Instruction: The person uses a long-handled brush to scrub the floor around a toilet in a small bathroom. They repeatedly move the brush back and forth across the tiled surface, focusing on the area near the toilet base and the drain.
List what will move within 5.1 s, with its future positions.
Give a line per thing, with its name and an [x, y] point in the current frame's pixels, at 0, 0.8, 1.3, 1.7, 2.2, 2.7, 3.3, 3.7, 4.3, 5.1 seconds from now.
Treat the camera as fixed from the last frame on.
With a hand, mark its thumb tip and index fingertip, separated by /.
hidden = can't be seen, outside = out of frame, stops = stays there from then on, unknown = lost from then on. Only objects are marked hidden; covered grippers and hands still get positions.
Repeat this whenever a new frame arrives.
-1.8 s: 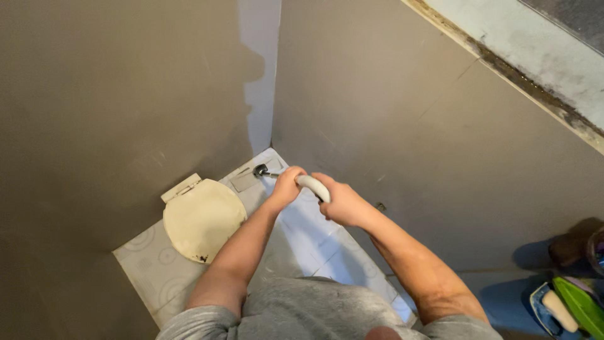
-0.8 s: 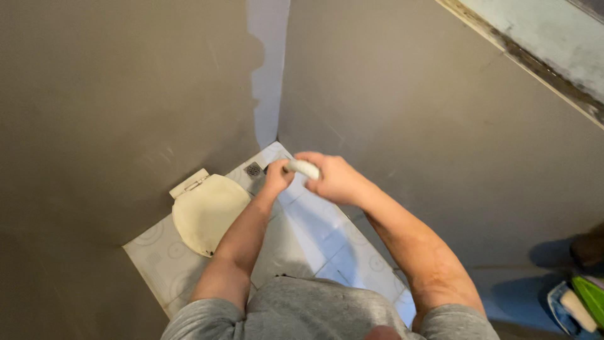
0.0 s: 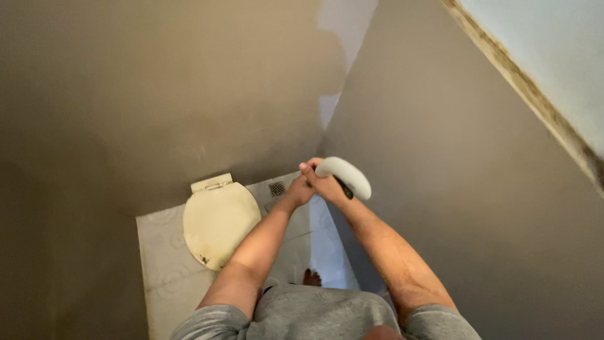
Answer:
long-handled flat mop with white grip: [307, 179] [299, 238] [269, 273] [254, 299] [242, 294] [242, 270] [234, 274] [226, 265] [253, 303] [264, 254]
left hand: [322, 185]/[320, 178] [306, 221]/[294, 209] [279, 256]/[270, 256] [263, 287]/[256, 284] [243, 276]/[243, 273] [242, 267]/[229, 269] [240, 253]/[247, 257] [235, 247]/[240, 249] [254, 284]/[262, 285] [272, 241]/[278, 243]
right hand: [302, 166]/[303, 173] [285, 235]/[289, 236] [248, 283]/[259, 283] [235, 311]/[245, 309] [284, 320]/[262, 326] [261, 280]/[265, 283] [244, 285]/[248, 287] [236, 274]/[241, 276] [272, 318]/[274, 318] [274, 263]/[277, 266]

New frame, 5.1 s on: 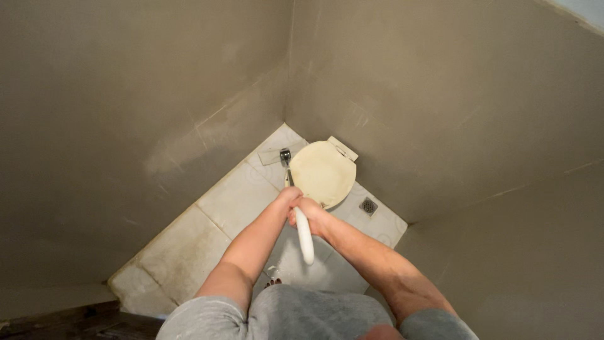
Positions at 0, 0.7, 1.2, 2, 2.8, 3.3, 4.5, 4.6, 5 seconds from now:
long-handled flat mop with white grip: [293, 192] [263, 209] [263, 174] [224, 204] [269, 177] [261, 187] [263, 174] [261, 176] [269, 187]
dark brown door with metal knob: [75, 324] [75, 324] [75, 324] [75, 324] [75, 324] [75, 324] outside outside [22, 317]
left hand: [305, 195]/[306, 201] [277, 208]/[276, 212] [276, 176]/[275, 182] [236, 203]/[231, 210] [286, 180]/[289, 186] [278, 195]/[280, 199] [201, 304]/[196, 298] [201, 297]/[197, 291] [208, 263]/[205, 256]
right hand: [291, 202]/[289, 207] [255, 233]/[260, 231] [255, 194]/[258, 193] [203, 225]/[205, 223] [272, 193]/[272, 194] [259, 217]/[260, 214] [261, 183]/[264, 185] [262, 184]/[266, 187] [274, 200]/[276, 203]

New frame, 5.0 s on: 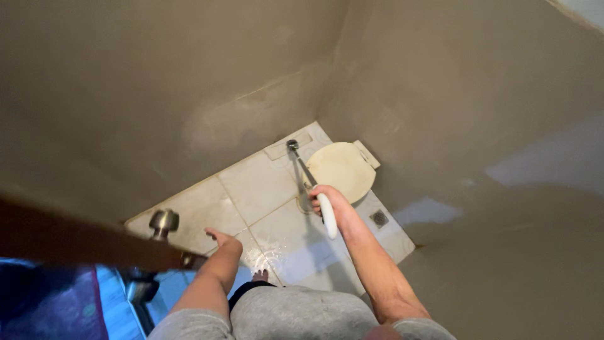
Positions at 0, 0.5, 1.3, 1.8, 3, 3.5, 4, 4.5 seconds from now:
long-handled flat mop with white grip: [311, 178] [301, 198] [234, 224] [214, 229] [265, 278] [276, 272] [261, 277] [307, 261]
dark brown door with metal knob: [85, 244] [115, 160] [81, 113] [144, 125] stops
left hand: [239, 235]/[236, 228] [241, 200]/[239, 193] [205, 192]/[207, 177] [230, 238]/[232, 235] [276, 297]/[280, 287] [259, 300]/[274, 273] [243, 310]/[262, 280] [291, 286]/[305, 262]
right hand: [313, 191]/[315, 194] [300, 222]/[303, 215] [217, 259]/[230, 242] [179, 265]/[192, 252] [192, 309]/[204, 317] [226, 288]/[224, 288] [203, 296]/[201, 297] [265, 271]/[264, 271]

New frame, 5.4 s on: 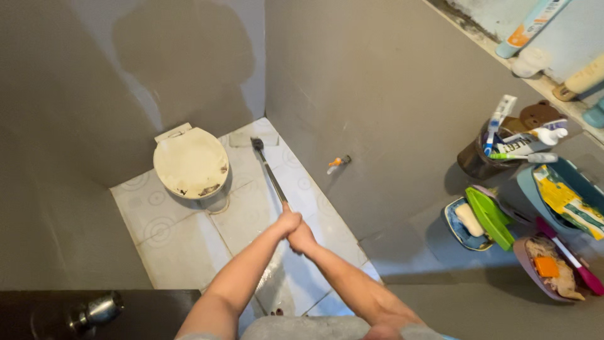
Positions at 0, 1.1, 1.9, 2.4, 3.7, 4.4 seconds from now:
long-handled flat mop with white grip: [278, 190] [278, 203] [268, 179] [271, 229] [282, 198] [272, 182]
left hand: [301, 215]/[282, 200] [303, 225]/[289, 216] [287, 193]/[274, 187] [301, 255]/[279, 248] [311, 209]/[292, 201] [291, 203]/[275, 194]
right hand: [286, 228]/[286, 232] [293, 245]/[299, 233] [276, 217]/[278, 219] [297, 292]/[294, 276] [298, 230]/[300, 231] [281, 218]/[280, 220]

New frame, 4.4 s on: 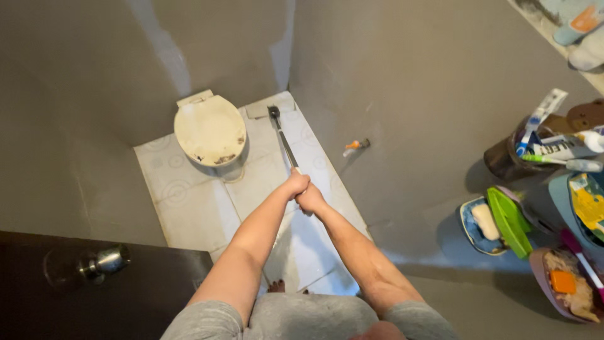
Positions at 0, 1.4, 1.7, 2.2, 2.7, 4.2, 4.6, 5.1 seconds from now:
long-handled flat mop with white grip: [291, 157] [299, 173] [315, 206] [305, 189] [298, 174] [285, 175] [280, 161] [292, 185]
left hand: [308, 179]/[292, 169] [321, 194]/[301, 181] [345, 244]/[320, 226] [326, 217]/[304, 202] [320, 198]/[298, 186] [292, 171]/[295, 177] [285, 162]/[291, 166] [299, 183]/[306, 188]
right hand: [297, 193]/[295, 195] [304, 211]/[304, 201] [331, 267]/[336, 255] [315, 237]/[314, 233] [307, 219]/[306, 218] [292, 226]/[294, 218] [278, 199]/[279, 195] [303, 229]/[308, 202]

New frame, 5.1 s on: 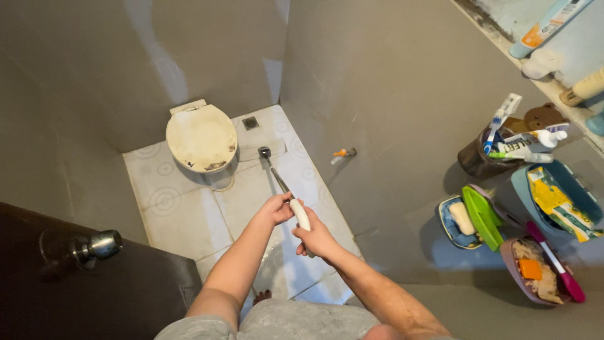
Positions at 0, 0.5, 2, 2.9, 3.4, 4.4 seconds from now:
long-handled flat mop with white grip: [285, 190] [272, 166] [283, 186] [280, 169] [285, 208] [292, 174]
left hand: [291, 189]/[298, 194] [273, 171]/[284, 174] [269, 211]/[257, 182] [262, 207]/[251, 179] [275, 204]/[261, 178] [266, 201]/[249, 177]
right hand: [295, 230]/[300, 205] [274, 202]/[281, 177] [292, 226]/[297, 202] [289, 200]/[288, 195] [296, 248]/[296, 241] [315, 206]/[312, 186]

